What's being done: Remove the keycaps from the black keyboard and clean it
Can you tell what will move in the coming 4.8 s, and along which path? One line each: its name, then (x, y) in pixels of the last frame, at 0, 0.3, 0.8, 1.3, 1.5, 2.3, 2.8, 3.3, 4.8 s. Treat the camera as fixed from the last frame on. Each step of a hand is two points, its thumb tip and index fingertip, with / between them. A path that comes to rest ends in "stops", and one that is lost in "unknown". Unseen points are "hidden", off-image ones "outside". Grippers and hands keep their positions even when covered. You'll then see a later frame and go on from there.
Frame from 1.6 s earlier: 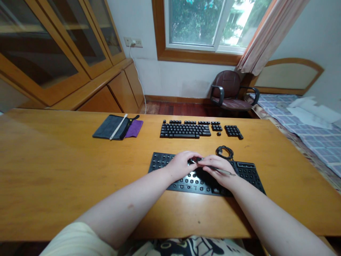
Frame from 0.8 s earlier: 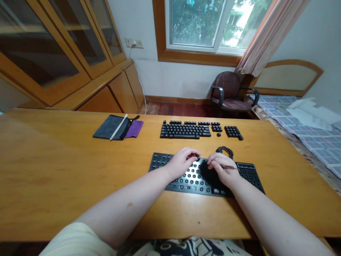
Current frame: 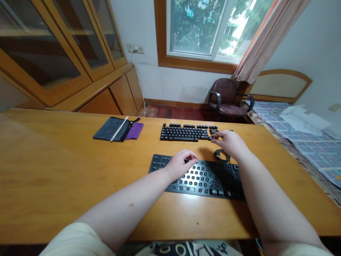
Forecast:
wire keycap puller: (216, 137) (206, 140) (204, 140) (204, 140) (205, 140) (204, 138) (209, 133) (220, 174) (215, 195)
black keycap: (210, 139) (201, 145) (200, 145) (201, 142) stops
left hand: (197, 161)/(197, 160) (199, 164)/(199, 165) (199, 164)/(199, 167) (199, 164)/(199, 166) (199, 164)/(199, 166) (199, 164)/(200, 166) (200, 169)/(201, 166) (197, 187)/(201, 165) (203, 182)/(203, 164)
right hand: (211, 141)/(211, 138) (203, 147)/(203, 145) (202, 146)/(202, 144) (203, 143)/(202, 140) (203, 142)/(202, 141) (202, 141)/(201, 140) (204, 134)/(205, 136) (212, 174)/(210, 182) (204, 196)/(212, 201)

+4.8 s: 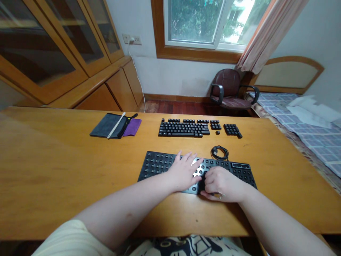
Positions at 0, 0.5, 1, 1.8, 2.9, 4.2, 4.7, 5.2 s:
wire keycap puller: (214, 192) (238, 177) (223, 160) (218, 164) (217, 168) (202, 145) (208, 136) (208, 137)
black keycap: hidden (214, 180) (204, 163) (196, 163) (195, 162) (192, 147) (206, 139) (206, 139)
left hand: (202, 179)/(203, 160) (203, 179)/(204, 160) (203, 170)/(202, 159) (202, 171)/(203, 163) (199, 162)/(202, 160) (192, 151)/(188, 147) (190, 150)/(190, 148) (191, 150)/(191, 148)
right hand: (203, 193)/(212, 197) (215, 173)/(227, 185) (212, 158)/(208, 164) (208, 166)/(204, 164) (206, 170)/(200, 165) (194, 148)/(191, 145) (207, 139)/(208, 140) (207, 140)/(208, 140)

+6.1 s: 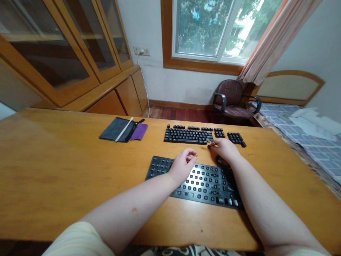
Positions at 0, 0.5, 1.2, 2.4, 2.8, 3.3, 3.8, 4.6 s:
wire keycap puller: (213, 144) (213, 143) (213, 143) (214, 143) (239, 154) (232, 191) (232, 201) (236, 198)
left hand: (195, 158)/(197, 155) (196, 158)/(197, 155) (196, 158)/(197, 156) (196, 159)/(197, 156) (211, 197)/(217, 178) (212, 207)/(218, 180) stops
right hand: (212, 147)/(211, 146) (211, 144)/(210, 143) (211, 144)/(210, 143) (211, 143)/(209, 142) (232, 150)/(226, 160) (218, 192)/(220, 197) (219, 197)/(227, 206) (222, 194)/(225, 203)

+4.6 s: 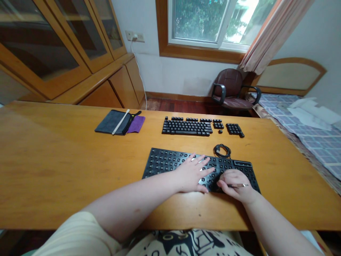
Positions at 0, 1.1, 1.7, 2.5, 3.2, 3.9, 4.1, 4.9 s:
wire keycap puller: (232, 186) (221, 144) (210, 144) (220, 123) (215, 131) (216, 130) (215, 129) (217, 128)
black keycap: hidden (201, 148) (197, 149) (215, 125) (212, 135) stops
left hand: (210, 194)/(214, 169) (202, 157)/(203, 153) (198, 154)/(199, 146) (193, 151)/(193, 141) (192, 150)/(195, 144) stops
right hand: (219, 182)/(221, 190) (213, 136)/(208, 143) (215, 134)/(207, 141) (215, 128)/(216, 125) (214, 137)/(214, 135) (213, 136)/(213, 134) (213, 135)/(213, 134) (216, 131)/(214, 131)

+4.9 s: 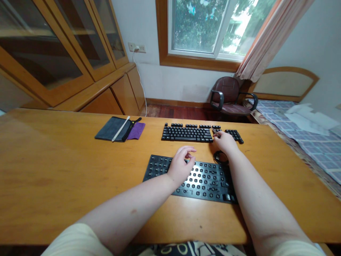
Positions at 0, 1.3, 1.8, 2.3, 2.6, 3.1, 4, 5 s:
black keyboard base: (200, 180) (200, 180) (200, 180) (200, 180) (200, 180) (197, 180) (180, 177) (181, 176)
wire keycap puller: (216, 134) (213, 135) (216, 132) (217, 133) (232, 125) (233, 170) (207, 189) (213, 185)
black keycap: (228, 198) (228, 198) (228, 198) (228, 198) (228, 198) (228, 198) hidden (202, 189)
left hand: (192, 157)/(196, 152) (193, 157)/(196, 152) (192, 158)/(196, 152) (192, 158)/(196, 152) (207, 176)/(209, 164) (206, 199)/(209, 174) (202, 197)/(208, 170) (202, 201)/(209, 169)
right hand: (215, 137)/(214, 137) (210, 136)/(209, 141) (214, 133)/(213, 139) (215, 134)/(214, 139) (227, 123)/(223, 129) (227, 169)/(222, 176) (198, 198)/(202, 199) (202, 187)/(202, 191)

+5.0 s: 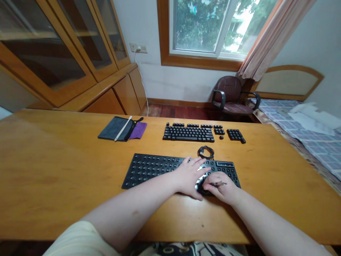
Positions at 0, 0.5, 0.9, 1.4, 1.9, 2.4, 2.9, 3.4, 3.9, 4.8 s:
wire keycap puller: (215, 184) (235, 156) (221, 153) (229, 155) (212, 154) (207, 159) (227, 141) (226, 144) (224, 141) (255, 157)
black keycap: (204, 188) (212, 159) (202, 157) (199, 156) (198, 154) (198, 155) (222, 140) stops
left hand: (203, 201)/(211, 169) (209, 180)/(208, 159) (204, 164)/(205, 158) (200, 162)/(203, 152) (200, 158)/(197, 152) (201, 160)/(196, 153) (196, 153)/(198, 154) (196, 153)/(198, 156) (197, 154)/(199, 156) (208, 180)/(213, 167)
right hand: (204, 187)/(204, 190) (226, 149)/(217, 156) (215, 148)/(206, 153) (224, 149)/(212, 152) (201, 155)/(199, 151) (201, 160)/(198, 155) (224, 142)/(224, 138) (221, 144)/(221, 143) (221, 141)/(220, 140) (250, 153)/(236, 161)

